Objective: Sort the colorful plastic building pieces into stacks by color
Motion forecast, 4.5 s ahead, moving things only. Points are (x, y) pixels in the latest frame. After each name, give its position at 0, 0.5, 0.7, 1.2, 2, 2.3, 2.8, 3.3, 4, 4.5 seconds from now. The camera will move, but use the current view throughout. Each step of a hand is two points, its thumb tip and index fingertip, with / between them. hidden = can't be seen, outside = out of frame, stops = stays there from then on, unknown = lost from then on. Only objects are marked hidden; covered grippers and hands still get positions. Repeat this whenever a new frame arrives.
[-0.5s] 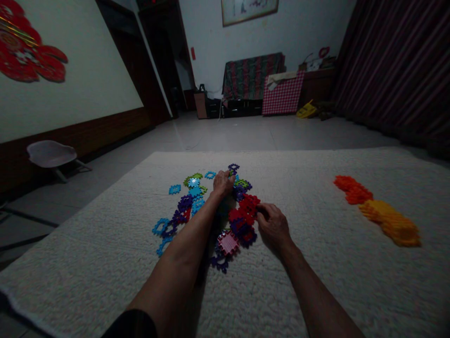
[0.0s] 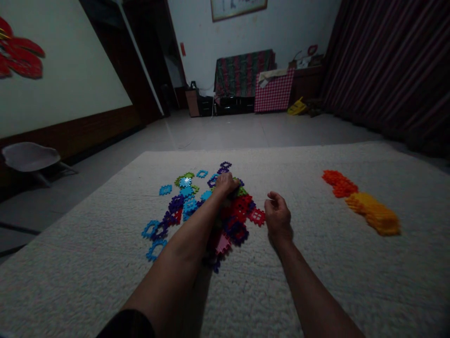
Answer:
small bunch of green building pieces: (237, 184) (238, 177) (243, 186) (247, 186) (287, 195) stops
left hand: (236, 180)/(231, 178) (234, 177)/(236, 174) (241, 184)/(239, 185) (244, 185)/(242, 185) (259, 180)/(256, 174) (219, 194)/(221, 189) (224, 184)/(225, 185) (235, 178)/(234, 174) (206, 183)/(206, 180) (182, 177)/(181, 174)
right hand: (267, 201)/(269, 195) (259, 203)/(259, 195) (260, 203)/(259, 195) (254, 206)/(252, 197) (262, 203)/(263, 191) (262, 203)/(260, 195) (265, 200)/(264, 192) (272, 197)/(276, 190) (268, 199)/(267, 192) (235, 198)/(233, 192)

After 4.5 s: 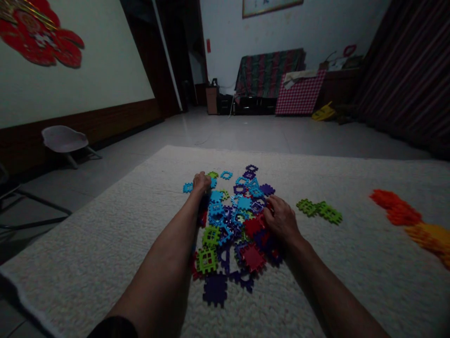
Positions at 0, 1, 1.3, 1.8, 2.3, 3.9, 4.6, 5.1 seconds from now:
bunch of green window building pieces: (208, 253) (208, 253) (208, 253) (208, 253) (209, 234) (321, 220) (347, 226) (347, 226)
left hand: (207, 176)/(205, 173) (245, 193)/(246, 188) (252, 217)/(254, 211) (249, 221)/(253, 214) (212, 234)/(214, 223) (278, 224)/(279, 206) (255, 216)/(249, 197) (254, 208)/(258, 197)
right hand: (266, 208)/(264, 200) (288, 230)/(283, 222) (274, 249)/(274, 231) (277, 248)/(276, 230) (276, 252)/(274, 235) (317, 222)/(316, 214) (266, 220)/(270, 201) (272, 221)/(274, 206)

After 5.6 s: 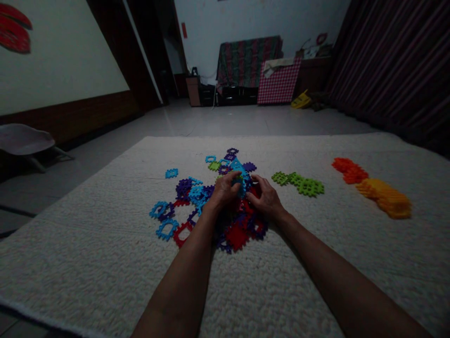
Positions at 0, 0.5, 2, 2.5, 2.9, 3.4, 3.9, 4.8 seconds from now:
left hand: (237, 184)/(242, 172) (239, 186)/(245, 172) (242, 186)/(254, 176) (258, 190)/(259, 179) (256, 192)/(259, 178) (245, 189)/(250, 175) (205, 176)/(200, 165) (214, 186)/(218, 182)
right hand: (248, 192)/(249, 177) (249, 191)/(251, 174) (248, 193)/(250, 171) (247, 195)/(255, 168) (247, 198)/(257, 166) (253, 191)/(257, 164) (247, 195)/(243, 180) (235, 209)/(232, 205)

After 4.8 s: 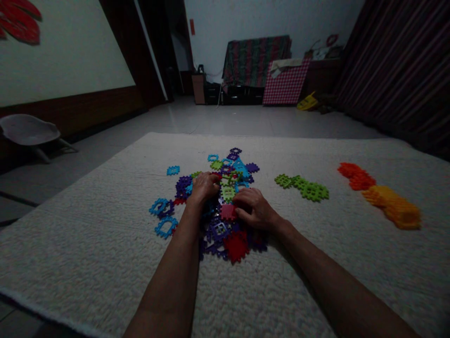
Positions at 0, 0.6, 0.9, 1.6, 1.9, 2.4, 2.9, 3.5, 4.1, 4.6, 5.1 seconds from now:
green lattice building pieces: (227, 192) (227, 192) (227, 192) (233, 205) (234, 207) (242, 193) (240, 187) (241, 194) (247, 187) (267, 186) (292, 181)
left hand: (215, 185)/(220, 181) (228, 198)/(226, 188) (228, 200)/(227, 190) (225, 196)/(222, 184) (221, 190)/(223, 181) (225, 190)/(225, 176) (239, 188)/(239, 179) (235, 188)/(243, 177) (225, 198)/(231, 182) (220, 185)/(223, 173) (216, 179)/(219, 173)
right hand: (236, 210)/(233, 205) (247, 197)/(242, 196) (243, 201)/(239, 202) (236, 211)/(238, 211) (235, 210)/(237, 207) (247, 186)/(249, 185) (244, 188)/(242, 185) (241, 192)/(244, 187) (248, 186)/(251, 180) (272, 186)/(268, 176) (289, 185)/(285, 175)

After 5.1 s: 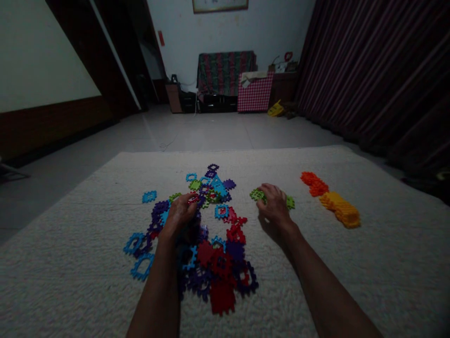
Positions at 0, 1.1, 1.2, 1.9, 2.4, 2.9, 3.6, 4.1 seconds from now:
green lattice building pieces: (263, 197) (280, 204) stops
green window building piece: hidden hidden hidden (206, 224) (206, 224) (202, 220) (218, 201) (244, 196)
left hand: (194, 203)/(197, 196) (183, 207)/(187, 199) (184, 207)/(188, 199) (200, 207)/(205, 196) (205, 209)/(202, 201) (202, 204)/(196, 198) (221, 209)/(218, 198) (195, 184)/(194, 179)
right hand: (262, 200)/(257, 190) (223, 201)/(218, 189) (219, 201)/(214, 190) (229, 203)/(225, 203) (219, 218)/(211, 212) (209, 229)/(203, 228) (219, 207)/(218, 192) (248, 192)/(240, 189)

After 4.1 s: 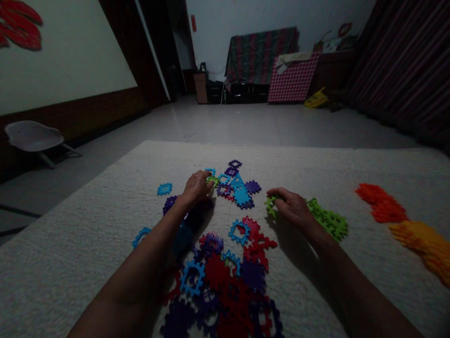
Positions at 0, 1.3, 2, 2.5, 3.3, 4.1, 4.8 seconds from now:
green window building piece: (271, 207) (300, 212) (300, 212) (300, 212) (300, 212) (300, 212) hidden
green toothed building pieces: hidden (194, 189) (198, 191) (198, 185) (252, 196) (262, 218) (324, 224)
left hand: (212, 182)/(212, 176) (195, 194)/(194, 180) (197, 191)/(200, 181) (196, 182)/(193, 168) (253, 198)/(252, 181) unknown
right hand: (277, 201)/(266, 196) (261, 214)/(251, 208) (261, 214)/(250, 207) (261, 214)/(250, 207) (249, 211)/(252, 190) (254, 225)/(253, 203) (311, 231)/(323, 211)

